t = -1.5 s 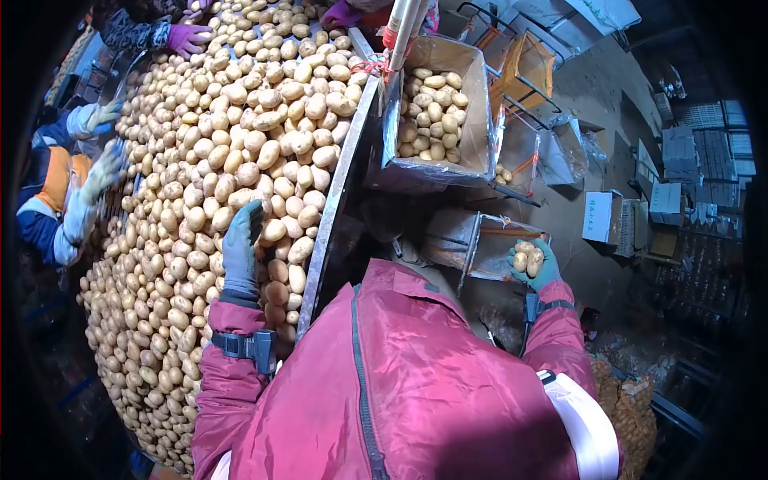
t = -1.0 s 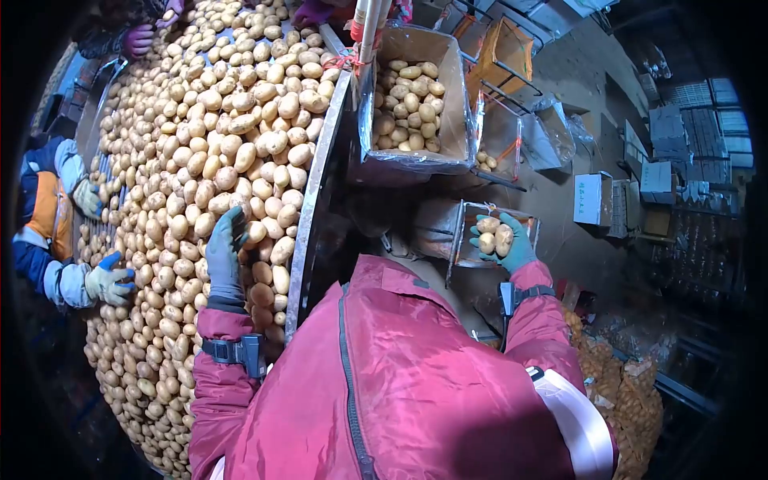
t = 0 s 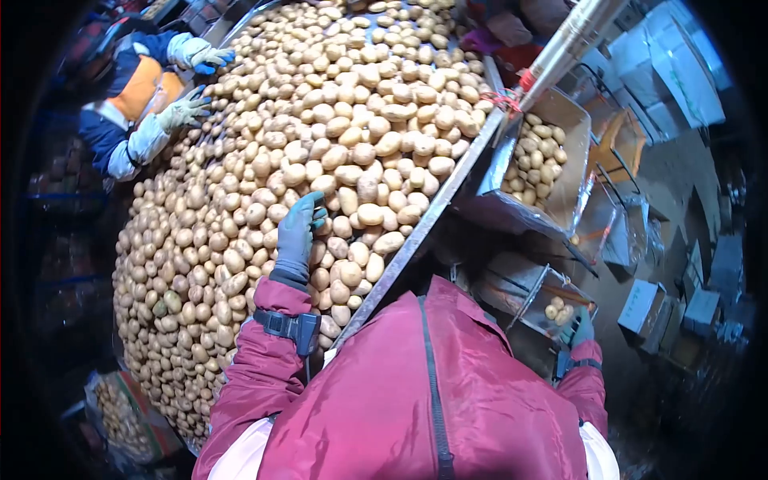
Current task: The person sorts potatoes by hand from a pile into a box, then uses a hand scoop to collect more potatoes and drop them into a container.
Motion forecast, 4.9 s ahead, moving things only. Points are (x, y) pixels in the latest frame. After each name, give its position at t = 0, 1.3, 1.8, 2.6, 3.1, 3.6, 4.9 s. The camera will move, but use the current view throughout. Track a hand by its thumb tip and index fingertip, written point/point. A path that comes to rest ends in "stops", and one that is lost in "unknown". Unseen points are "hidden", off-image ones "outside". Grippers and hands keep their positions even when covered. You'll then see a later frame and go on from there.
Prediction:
small potato: hidden (437, 184) (486, 208) (519, 212) (540, 220) (566, 299) hidden
left hand: (308, 202)/(317, 194) (319, 211)/(325, 201) (353, 188)/(363, 184) (279, 176)/(267, 165) (289, 184)/(280, 173) (290, 186)/(280, 174) (329, 179)/(288, 150)
right hand: (581, 304)/(571, 307) (442, 164)/(422, 168) (489, 191)/(466, 201) (515, 216)/(502, 211) (537, 223)/(526, 218) (562, 299)/(558, 301) (362, 95)/(361, 94)

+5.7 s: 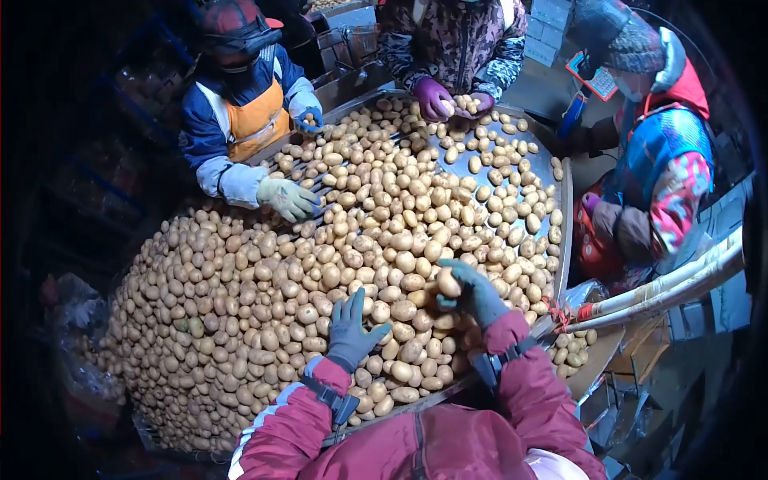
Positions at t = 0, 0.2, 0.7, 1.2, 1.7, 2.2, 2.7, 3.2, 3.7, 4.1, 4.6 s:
large round potato: (449, 283) (434, 358) (449, 313) (460, 275) (431, 305) (421, 369) (445, 407) (482, 424) hidden hidden hidden
left hand: (389, 331)/(360, 292) (385, 335)/(360, 292) (408, 312)/(382, 271) (438, 237)/(418, 210) (437, 317)/(423, 288) (413, 356)/(435, 365) (440, 402)/(425, 424) (462, 423)/(453, 431) (433, 421)/(441, 411) (333, 285)/(319, 273) (317, 323)/(300, 302)
right hand: (454, 271)/(442, 269) (425, 349)/(413, 345) (415, 355)/(407, 323) (452, 265)/(451, 254) (473, 286)/(441, 286) (430, 365)/(420, 352) (442, 406)/(437, 393) (488, 424)/(486, 411) (585, 405)/(592, 393) (464, 358)/(458, 349) (371, 382)/(361, 363)

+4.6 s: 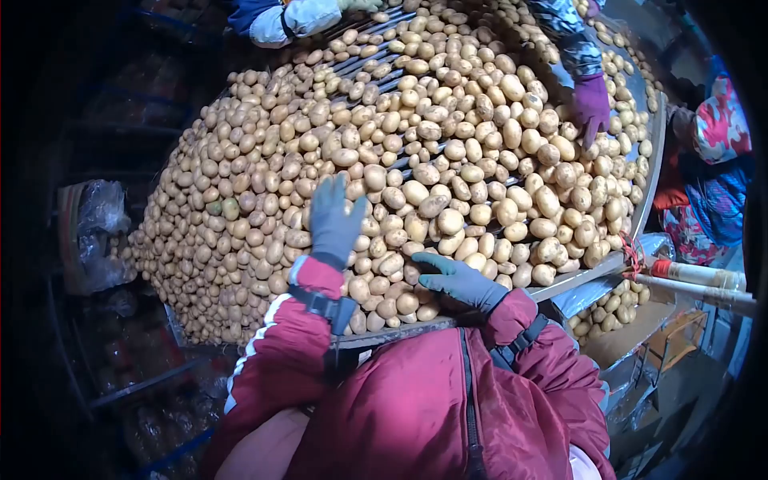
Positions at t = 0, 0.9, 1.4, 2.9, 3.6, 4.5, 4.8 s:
oval potato: hidden hidden (468, 270) (483, 292) (477, 287) (615, 337) hidden
oval potato: hidden hidden hidden (435, 202) (429, 220) (481, 229) (456, 223)
left hand: (369, 202)/(351, 175) (370, 163)/(351, 149) (450, 223)/(439, 195) (439, 214)/(434, 189) (423, 219)/(430, 215) (484, 244)/(485, 215) (457, 226)/(460, 213)
right hand: (422, 282)/(414, 257) (463, 245)/(451, 235) (473, 246)/(456, 249) (492, 260)/(474, 265) (487, 257)/(465, 253) (622, 337)/(620, 326) (591, 310)/(596, 289)

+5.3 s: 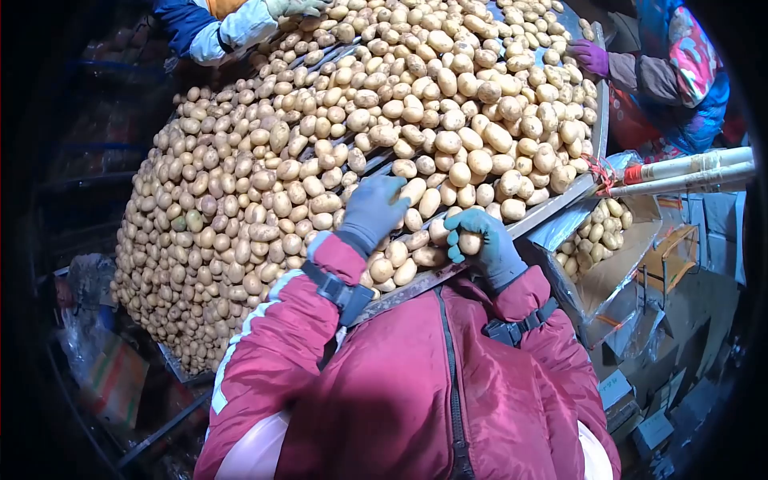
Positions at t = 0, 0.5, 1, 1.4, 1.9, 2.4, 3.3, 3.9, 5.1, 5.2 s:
oval potato: (469, 241) (484, 252) (461, 258) (434, 259) (413, 261) (530, 284) hidden hidden hidden hidden
large yellow potato: hidden (393, 188) (379, 194) (363, 226) (451, 237) (530, 249) hidden hidden hidden hidden
left hand: (409, 201)/(402, 182) (394, 199)/(392, 167) (369, 191)/(381, 177) (347, 193)/(378, 202) (391, 231)/(383, 208) (456, 268)/(465, 253) (286, 209)/(265, 194) (369, 170)/(360, 153) (367, 172)/(359, 153) (364, 172)/(354, 154)
right hand: (465, 219)/(449, 226) (473, 232)/(459, 234) (450, 235)/(433, 231) (419, 235)/(406, 227) (399, 220)/(386, 230) (548, 247)/(529, 245) (383, 269)/(378, 268) (607, 235)/(608, 232) (628, 326)/(622, 318) (641, 342)/(631, 334)

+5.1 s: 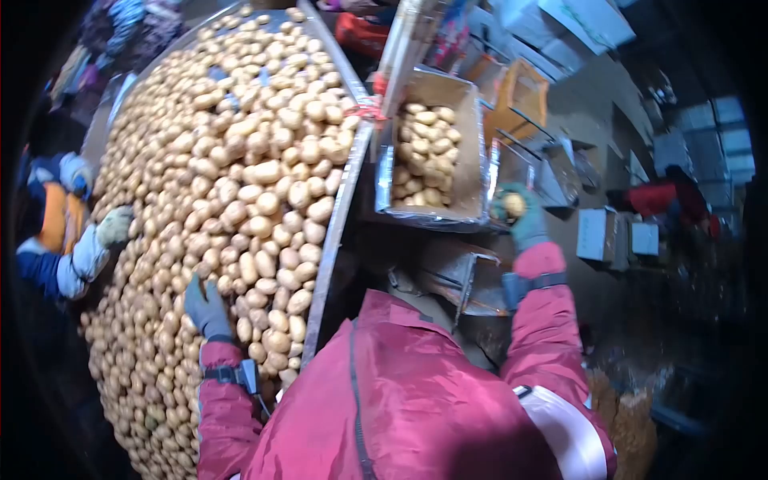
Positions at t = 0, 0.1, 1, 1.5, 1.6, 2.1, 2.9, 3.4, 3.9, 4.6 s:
tan potato: hidden hidden hidden hidden (220, 286) (244, 300) (225, 315) (235, 315) (229, 294) (238, 315)
oval potato: hidden hidden hidden hidden hidden hidden (181, 318) (221, 301) (214, 275) (220, 296)
oblong potato: hidden hidden hidden hidden hidden hidden hidden hidden (190, 306) (204, 324)
left hand: (211, 283)/(197, 274) (211, 284)/(197, 277) (213, 331)/(198, 332) (171, 313)/(156, 311) (176, 315)/(158, 308) (205, 307)/(195, 299) (172, 318)/(173, 307) (176, 306)/(171, 302) (193, 305)/(185, 299) (195, 328)/(199, 307)
right hand: (516, 187)/(505, 187) (543, 185)/(528, 189) (236, 344)/(227, 340) (220, 255)/(220, 255) (218, 265)/(219, 269) (230, 289)/(234, 304) (209, 306)/(210, 317) (216, 303)/(219, 310) (211, 273)/(216, 289) (208, 291)/(212, 305)

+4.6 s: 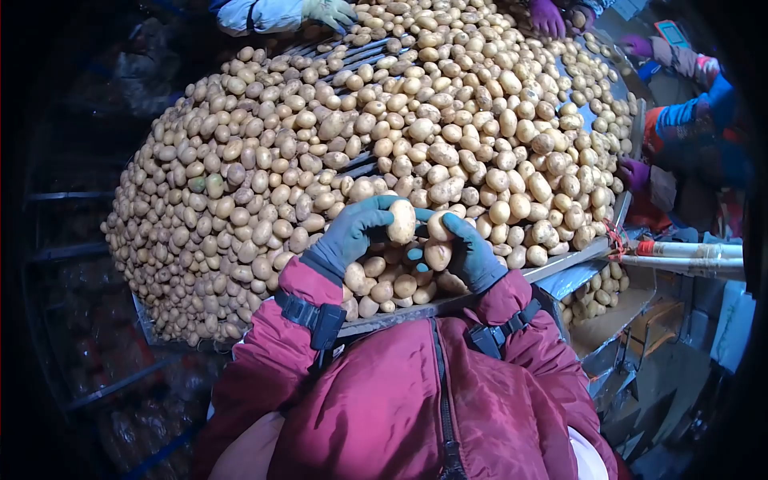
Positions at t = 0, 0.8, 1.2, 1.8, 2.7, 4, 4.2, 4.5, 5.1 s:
tan potato: (438, 254) (573, 329) hidden hidden hidden hidden hidden hidden hidden
oval potato: (443, 226) (592, 314) hidden hidden hidden hidden hidden hidden hidden
oblong potato: (401, 222) (578, 303) hidden hidden hidden hidden hidden hidden hidden
yellow potato: hidden hidden hidden (497, 211) (441, 221) (522, 258) (541, 251) (528, 231) (572, 278)
round tan potato: hidden hidden hidden hidden (510, 215) (515, 281) (530, 272) (512, 252) (551, 294)
pale round potato: hidden hidden hidden hidden hidden (505, 182) (506, 180) (497, 222) (548, 267)
left hand: (393, 216)/(409, 204) (466, 258)/(470, 249) (471, 223)/(472, 212) (504, 221)/(503, 203) (453, 199)/(465, 198) (514, 194)/(500, 173) (505, 186)/(504, 173) (493, 239)/(495, 204) (499, 272)/(506, 239)
right hand: (449, 216)/(418, 215) (603, 314)/(586, 289) (593, 284)/(588, 273) (544, 244)/(532, 235) (517, 206)/(502, 202) (527, 259)/(505, 247) (549, 251)/(526, 234) (549, 230)/(511, 212) (597, 281)/(557, 252)

